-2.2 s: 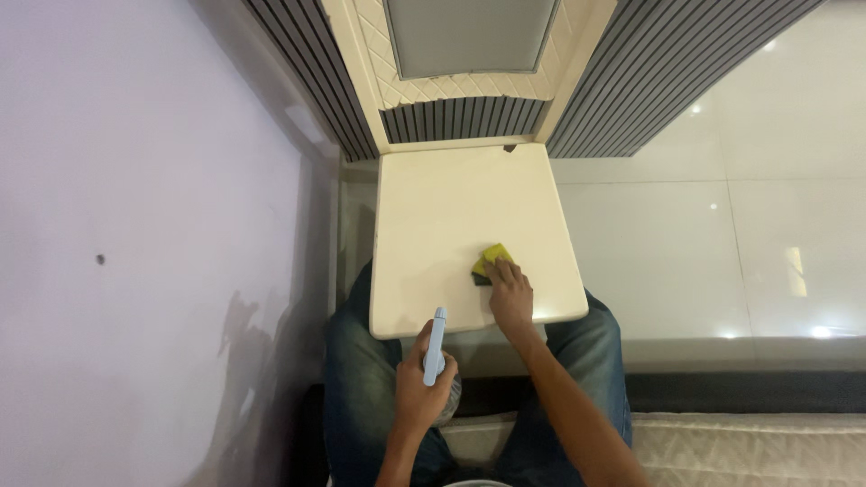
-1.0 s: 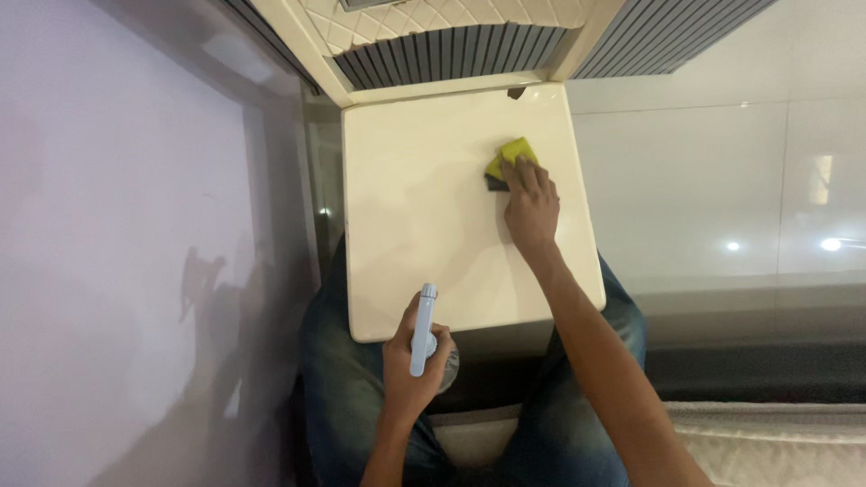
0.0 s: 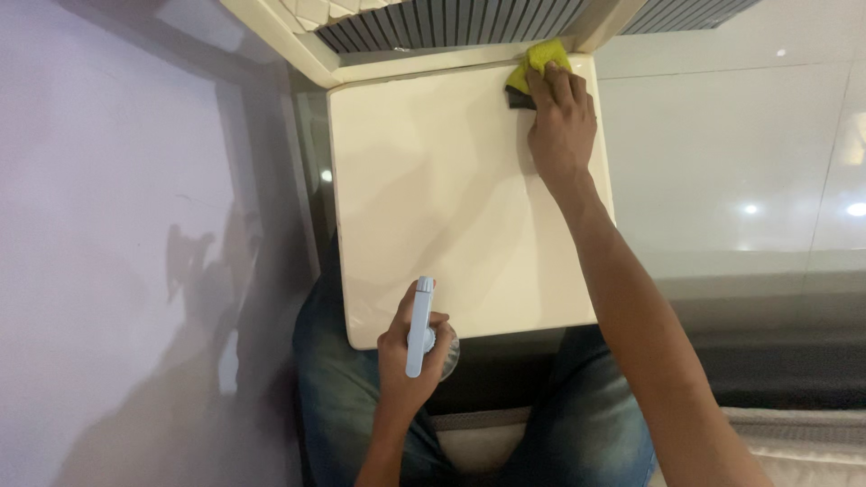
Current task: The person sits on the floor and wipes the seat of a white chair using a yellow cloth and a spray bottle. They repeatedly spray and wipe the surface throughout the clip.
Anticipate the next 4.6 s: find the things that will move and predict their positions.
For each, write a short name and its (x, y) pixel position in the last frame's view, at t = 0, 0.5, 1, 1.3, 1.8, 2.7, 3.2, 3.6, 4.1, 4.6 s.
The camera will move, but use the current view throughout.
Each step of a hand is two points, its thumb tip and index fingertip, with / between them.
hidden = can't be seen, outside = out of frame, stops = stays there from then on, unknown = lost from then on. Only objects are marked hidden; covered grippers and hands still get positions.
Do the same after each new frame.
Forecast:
yellow and dark grey cloth: (537, 73) (537, 79) (543, 132) (542, 165) (544, 209) (531, 251) (516, 261) (517, 258) (534, 232) (546, 222)
clear spray bottle with pale blue trigger head: (425, 342) (429, 348) (430, 370) (428, 384) (431, 408) (434, 430) (438, 433) (439, 430) (432, 421) (430, 421)
left hand: (445, 325)/(423, 284) (448, 329)/(426, 287) (450, 352)/(430, 306) (451, 367)/(424, 316) (453, 394)/(427, 340) (457, 421)/(431, 360) (462, 424)/(439, 362) (463, 421)/(440, 362) (452, 412)/(427, 356) (450, 411)/(426, 354)
right hand: (551, 105)/(534, 70) (548, 115)/(533, 76) (552, 164)/(538, 128) (550, 197)/(539, 161) (550, 237)/(538, 207) (533, 276)/(527, 248) (519, 286)/(513, 259) (522, 285)/(512, 260) (544, 256)/(530, 231) (554, 248)/(543, 218)

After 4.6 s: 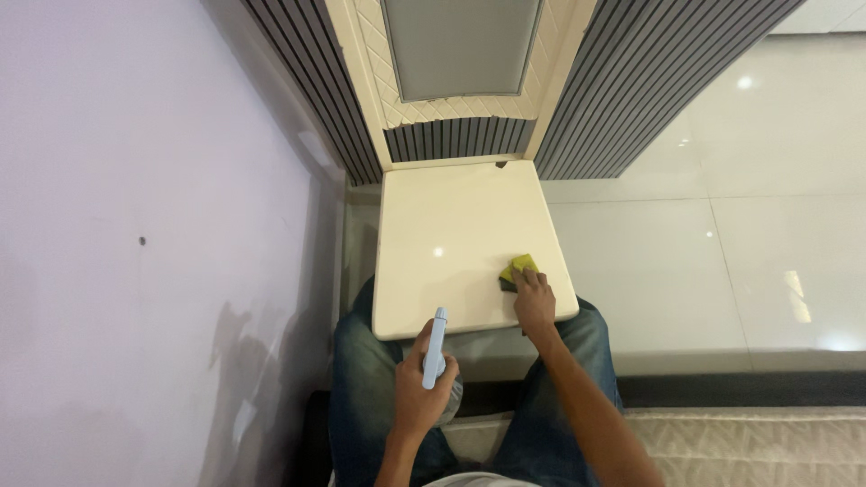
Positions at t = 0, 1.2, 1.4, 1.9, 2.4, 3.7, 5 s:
yellow and dark grey cloth: (518, 272) (527, 295) (530, 288) (531, 271) (531, 246) (526, 173) (539, 213)
clear spray bottle with pale blue trigger head: (437, 369) (444, 368) (445, 369) (443, 368) (444, 359) (450, 329) (446, 349)
left hand: (452, 359)/(434, 317) (459, 360)/(443, 319) (459, 360)/(442, 320) (460, 359)/(443, 317) (460, 350)/(443, 310) (464, 319)/(453, 295) (462, 338)/(443, 300)
right hand: (526, 291)/(515, 269) (530, 315)/(526, 290) (533, 307)/(527, 283) (536, 291)/(528, 267) (538, 267)/(528, 243) (536, 194)/(523, 171) (545, 236)/(538, 209)

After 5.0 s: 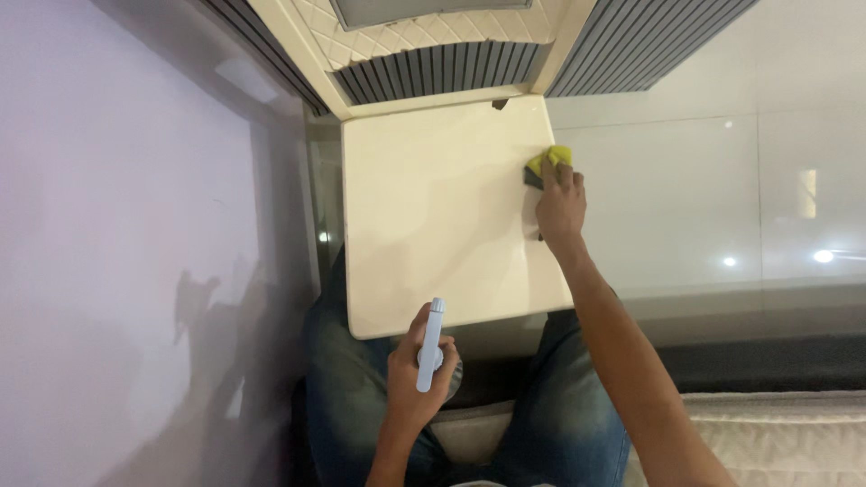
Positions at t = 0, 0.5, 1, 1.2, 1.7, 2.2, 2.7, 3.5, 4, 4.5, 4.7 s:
yellow and dark grey cloth: (548, 166) (558, 200) (564, 226) (566, 234) (576, 251) (584, 261) (582, 262) (551, 281) (531, 286) (526, 283) (519, 272)
clear spray bottle with pale blue trigger head: (433, 361) (434, 374) (438, 382) (439, 389) (441, 399) stops
left hand: (451, 346)/(428, 302) (453, 360)/(436, 316) (455, 373)/(436, 326) (459, 374)/(452, 344) (460, 384)/(438, 334) (458, 388)/(439, 335) stops
right hand: (554, 195)/(547, 161) (563, 224)/(559, 193) (567, 248)/(565, 220) (567, 255)/(569, 225) (571, 268)/(583, 246) (571, 272)/(584, 268) (574, 273)/(590, 258) (538, 290)/(558, 276) (520, 301)/(534, 280) (519, 299)/(530, 275) (515, 290)/(519, 263)

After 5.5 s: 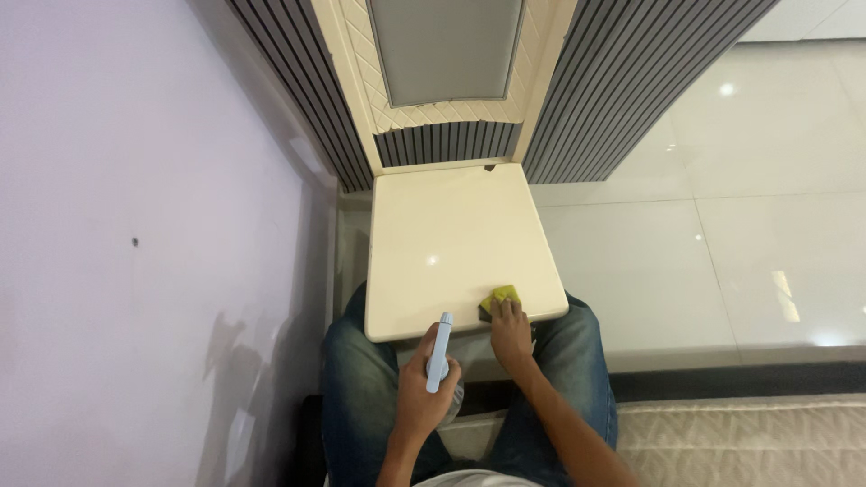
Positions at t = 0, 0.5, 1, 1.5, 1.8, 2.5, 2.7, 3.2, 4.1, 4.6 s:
yellow and dark grey cloth: (501, 302) (500, 295) (498, 278) (494, 250) (491, 234) (495, 179) (495, 173) (519, 183) (521, 245) (514, 270)
clear spray bottle with pale blue trigger head: (440, 373) (441, 375) (437, 374) (435, 362) (433, 355) (424, 326) (423, 324) (423, 332) (442, 356) (442, 367)
left hand: (454, 363)/(438, 322) (455, 364)/(438, 324) (451, 360)/(434, 324) (447, 349)/(431, 313) (447, 344)/(430, 309) (440, 314)/(433, 304) (439, 313)/(431, 302) (438, 322)/(432, 313) (458, 345)/(439, 305) (460, 356)/(442, 313)
right hand: (500, 321)/(496, 298) (499, 312)/(495, 289) (501, 298)/(493, 272) (498, 273)/(489, 247) (496, 254)/(486, 228) (503, 197)/(491, 174) (503, 191)/(491, 168) (526, 200)/(517, 179) (526, 265)/(516, 241) (518, 290)/(510, 264)

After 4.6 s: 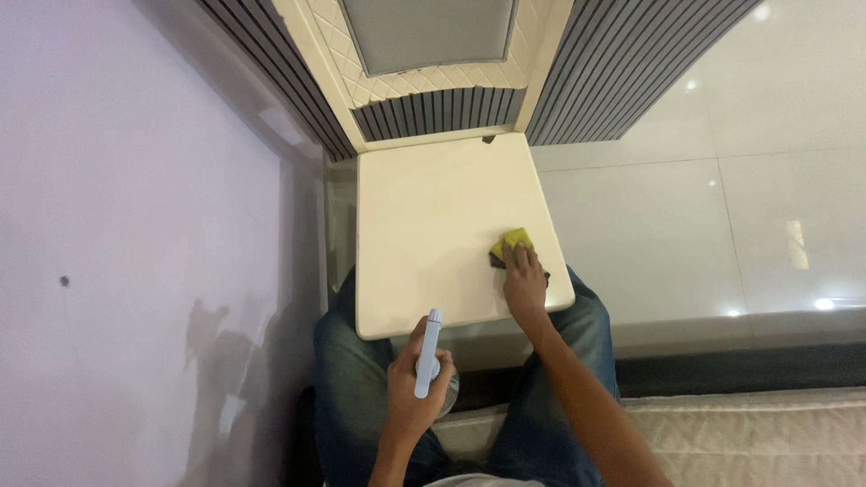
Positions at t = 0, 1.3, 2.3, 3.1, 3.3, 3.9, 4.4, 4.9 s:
yellow and dark grey cloth: (511, 249) (514, 285) (543, 253) (554, 265) (558, 272) (566, 280) (569, 278) (561, 264)
clear spray bottle with pale blue trigger head: (430, 372) (440, 389) (433, 379) (437, 380) (437, 384) (433, 383) (435, 383) (438, 378)
left hand: (450, 358)/(429, 313) (458, 379)/(439, 330) (448, 364)/(431, 323) (457, 367)/(450, 338) (455, 372)/(438, 328) (447, 369)/(429, 327) (451, 369)/(431, 326) (453, 366)/(434, 322)
right hand: (515, 271)/(507, 243) (514, 306)/(512, 280) (547, 273)/(542, 246) (555, 280)/(555, 263) (554, 281)/(557, 269) (553, 292)/(554, 292) (557, 285)/(559, 286) (558, 279)/(564, 256)

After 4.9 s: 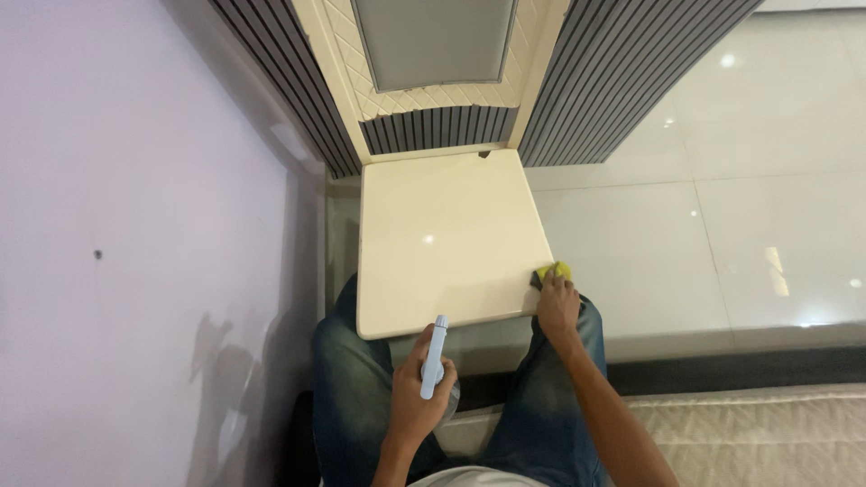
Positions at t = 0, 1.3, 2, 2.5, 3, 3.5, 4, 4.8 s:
yellow and dark grey cloth: (551, 276) (528, 220) (518, 171) (519, 168) (533, 218) (530, 254) (535, 266) (520, 286)
clear spray bottle with pale blue trigger head: (434, 376) (439, 346) (437, 329) (430, 337) (429, 350) (427, 372) (425, 378) (435, 377)
left hand: (449, 364)/(431, 323) (454, 336)/(437, 298) (452, 319)/(434, 287) (446, 323)/(437, 305) (444, 339)/(424, 300) (443, 357)/(424, 318) (440, 365)/(421, 322) (450, 365)/(433, 323)
right hand: (549, 291)/(554, 269) (530, 238)/(527, 213) (520, 188)/(517, 165) (524, 189)/(517, 163) (537, 239)/(529, 212) (530, 272)/(527, 249) (532, 280)/(534, 259) (515, 303)/(517, 281)

